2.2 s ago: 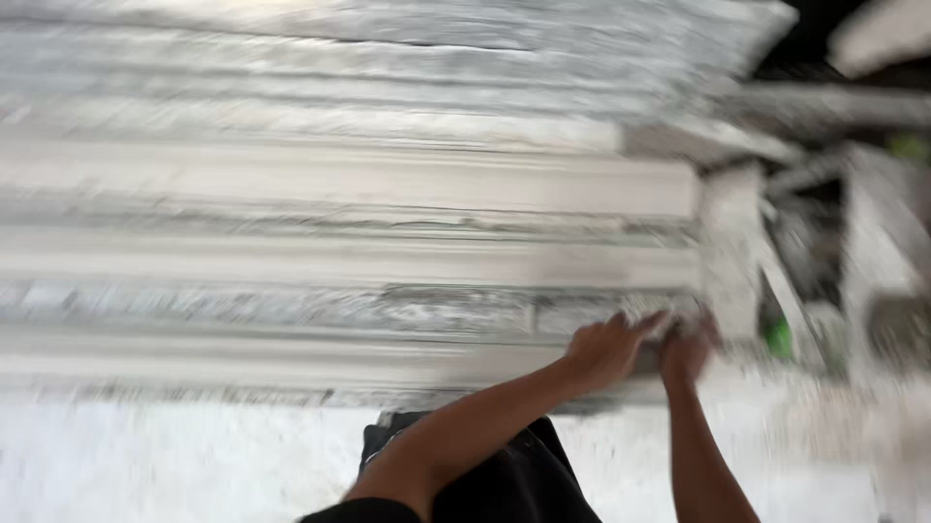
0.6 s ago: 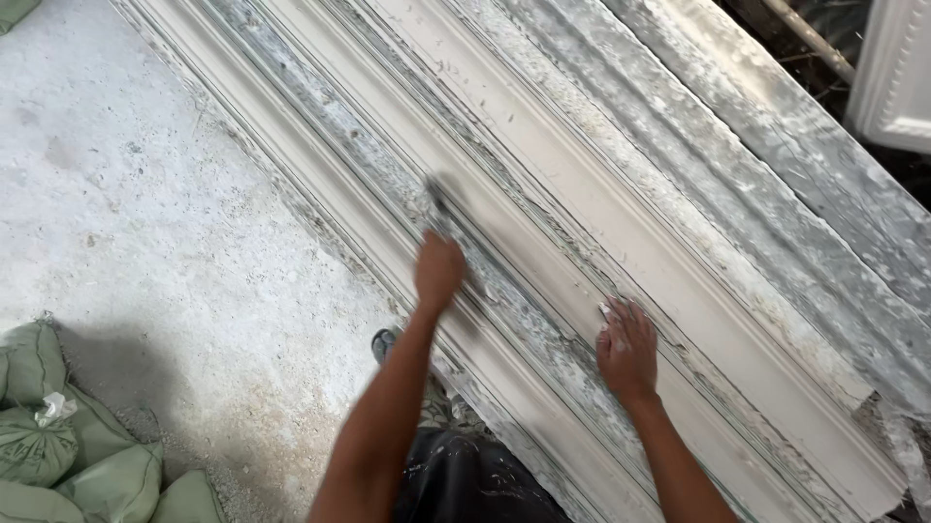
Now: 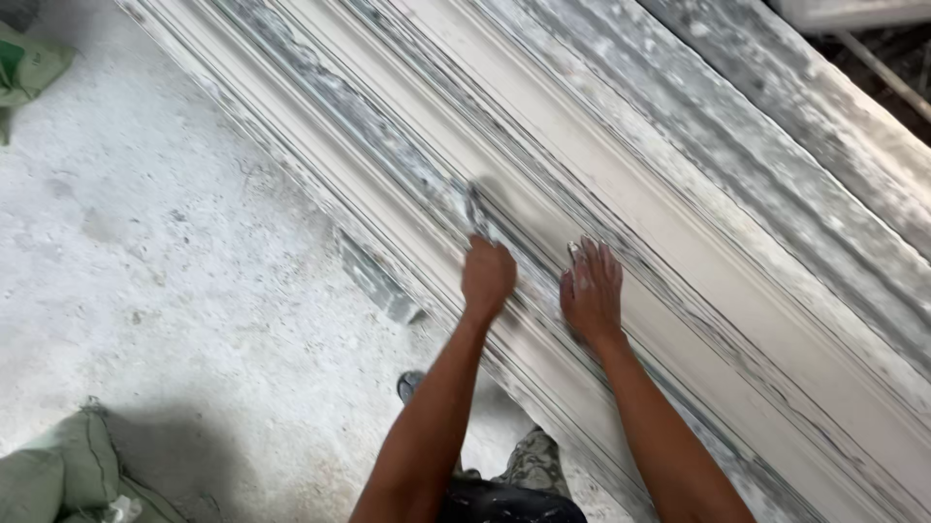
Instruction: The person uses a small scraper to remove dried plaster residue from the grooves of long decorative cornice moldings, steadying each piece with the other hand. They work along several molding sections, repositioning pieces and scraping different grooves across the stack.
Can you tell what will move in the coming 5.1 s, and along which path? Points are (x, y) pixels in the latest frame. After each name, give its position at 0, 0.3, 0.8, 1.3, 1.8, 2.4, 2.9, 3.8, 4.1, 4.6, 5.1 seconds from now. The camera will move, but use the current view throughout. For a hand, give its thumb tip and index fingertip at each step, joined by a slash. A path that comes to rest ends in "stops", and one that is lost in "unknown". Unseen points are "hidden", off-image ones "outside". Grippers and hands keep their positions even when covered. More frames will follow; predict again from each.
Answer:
small metal scraper: (474, 215) (379, 129) (304, 63) outside outside outside outside outside (237, 8) (278, 35) outside
left hand: (489, 224)/(467, 218) (401, 151)/(390, 157) (322, 81)/(309, 85) outside/(238, 3) outside (244, 3)/(239, 12) outside/(228, 3) outside (203, 6)/outside outside outside
right hand: (567, 272)/(577, 245) (562, 268)/(572, 244) (479, 184)/(485, 164) (326, 33)/(344, 20) (325, 29)/(344, 11) (275, 21)/outside (264, 15)/outside outside (250, 39)/(272, 54) (281, 36)/(297, 48) outside

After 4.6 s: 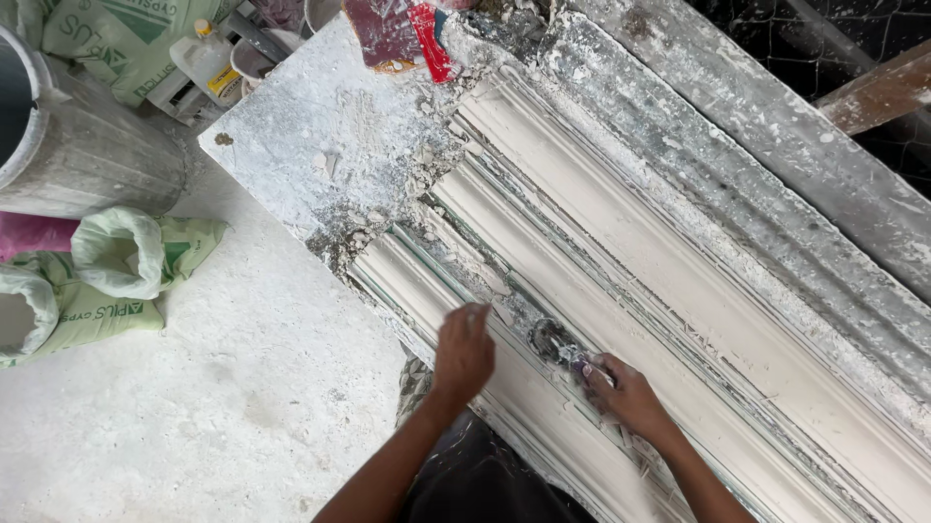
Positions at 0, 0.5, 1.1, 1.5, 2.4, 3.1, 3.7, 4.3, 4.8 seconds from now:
small metal scraper: (567, 353) (492, 277) (412, 220) (570, 286) (614, 185) (560, 125) (609, 182) (630, 205) (685, 247)
left hand: (483, 337)/(489, 305) (464, 325)/(462, 297) (405, 269)/(394, 247) (467, 196)/(457, 182) (593, 183)/(593, 177) (560, 135)/(562, 127) (591, 174)/(591, 170) (616, 189)/(617, 188) (677, 241)/(678, 235)
right hand: (586, 372)/(585, 364) (504, 285)/(510, 282) (419, 230)/(437, 223) (564, 317)/(582, 308) (623, 204)/(619, 188) (535, 237)/(560, 192) (693, 398)/(723, 401) (692, 388)/(721, 390) (683, 380)/(719, 380)

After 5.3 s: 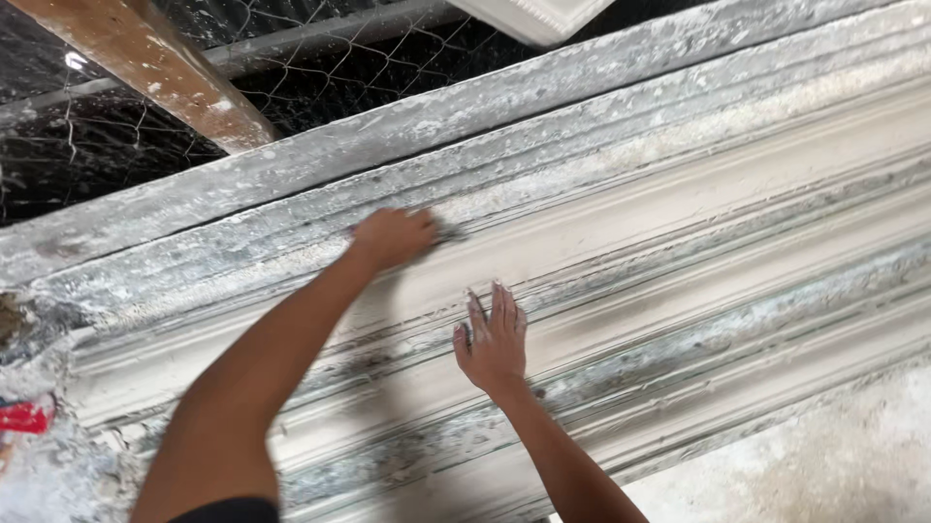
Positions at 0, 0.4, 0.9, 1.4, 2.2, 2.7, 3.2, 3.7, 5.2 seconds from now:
small metal scraper: (439, 231) (484, 218) (545, 203) (575, 181) (602, 176) (628, 166) (624, 179) (711, 146) (903, 80)
left hand: (431, 246)/(424, 234) (465, 232)/(466, 225) (528, 212)/(531, 202) (573, 187)/(563, 177) (605, 183)/(615, 170) (633, 166)/(636, 157) (624, 186)/(634, 170) (707, 164)/(688, 165) (903, 87)/(887, 82)
right hand: (465, 325)/(474, 291) (637, 259)/(657, 233) (632, 273)/(651, 254) (802, 213)/(824, 187) (808, 199)/(822, 176) (806, 200)/(820, 176) (913, 161)/(924, 133) (921, 162)/outside outside

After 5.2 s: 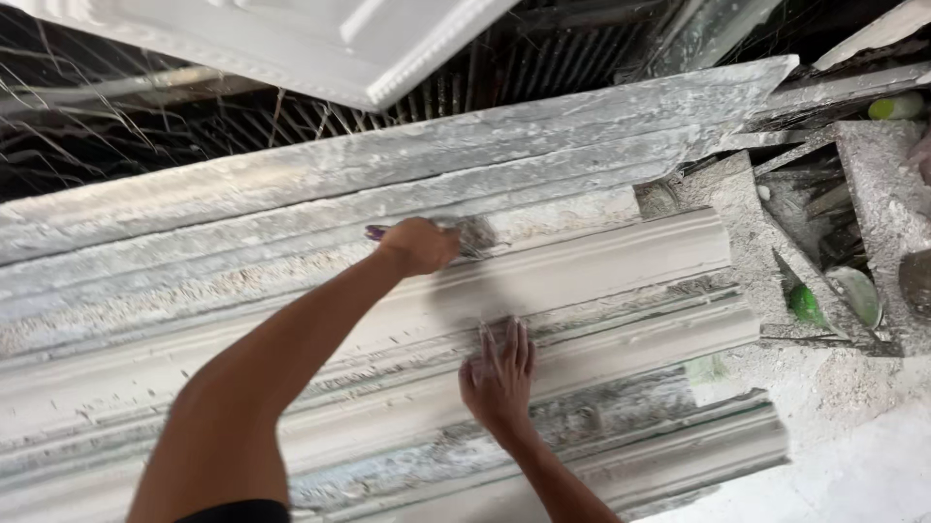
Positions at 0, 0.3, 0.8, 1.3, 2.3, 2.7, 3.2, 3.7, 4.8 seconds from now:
small metal scraper: (457, 241) (483, 233) (435, 250) (409, 264) (575, 230) (630, 219) (504, 231) (544, 243) (633, 228)
wide white plaster cornice molding: (255, 349) (255, 349) (271, 355) (315, 354) (295, 360) (338, 344) (309, 332) (412, 325) (29, 329)
left hand: (445, 253)/(449, 239) (445, 247)/(460, 241) (418, 277)/(422, 242) (381, 281)/(424, 263) (552, 244)/(560, 229) (610, 234)/(607, 228) (496, 246)/(500, 224) (518, 245)/(531, 237) (620, 241)/(626, 227)
right hand: (471, 359)/(493, 327) (708, 238)/(737, 231) (710, 236)/(721, 264) (718, 265)/(721, 288) (718, 273)/(720, 271) (717, 270)/(720, 271) (703, 243)/(710, 238) (683, 283)/(717, 268) (702, 275)/(735, 252)

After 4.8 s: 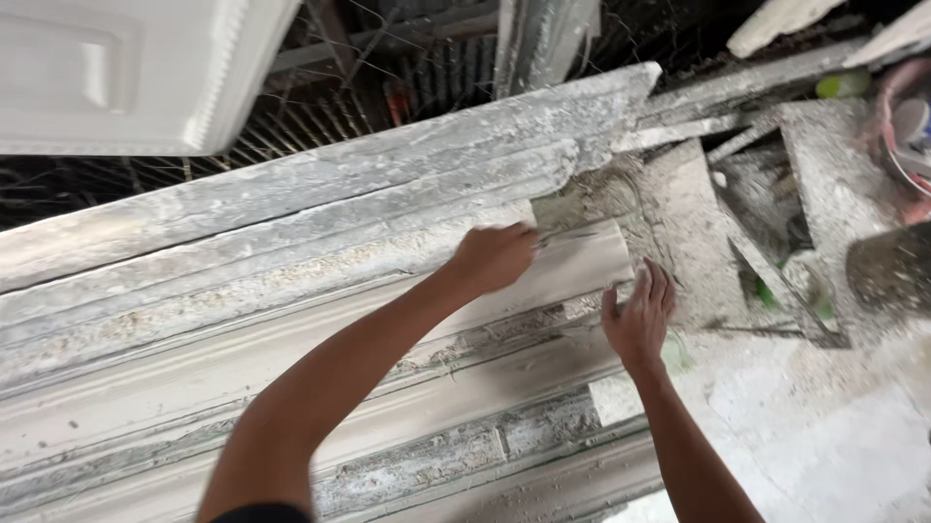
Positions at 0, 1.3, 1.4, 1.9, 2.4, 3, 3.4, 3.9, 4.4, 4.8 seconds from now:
small metal scraper: (538, 240) outside outside outside outside outside outside outside outside outside
left hand: (525, 254)/(533, 239) outside outside outside outside outside outside outside outside outside
right hand: (612, 283)/(643, 259) outside outside outside outside outside outside outside outside outside

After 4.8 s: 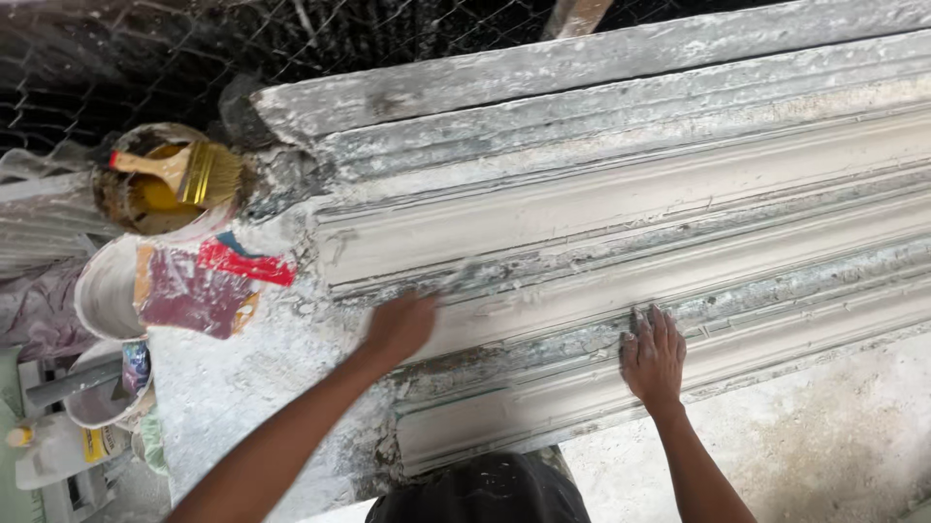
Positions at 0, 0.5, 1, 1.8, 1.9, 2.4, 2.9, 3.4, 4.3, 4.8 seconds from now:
small metal scraper: (451, 283) (573, 255) (507, 405) (509, 264) (493, 265) (619, 243) (774, 213) (845, 192) (814, 194) (891, 184)
left hand: (433, 310)/(441, 302) (567, 278)/(568, 277) (528, 433)/(494, 419) (503, 293)/(505, 281) (475, 294)/(479, 276) (606, 268)/(606, 264) (771, 228)/(758, 238) (841, 214)/(827, 215) (801, 214)/(801, 199) (872, 208)/(872, 195)
right hand: (626, 334)/(641, 313) (626, 334)/(639, 316) (595, 325)/(602, 324) (710, 290)/(727, 270) (712, 292)/(728, 271) (745, 292)/(755, 269) (769, 290)/(781, 270) (778, 298)/(793, 274) (912, 260)/(913, 245) outside

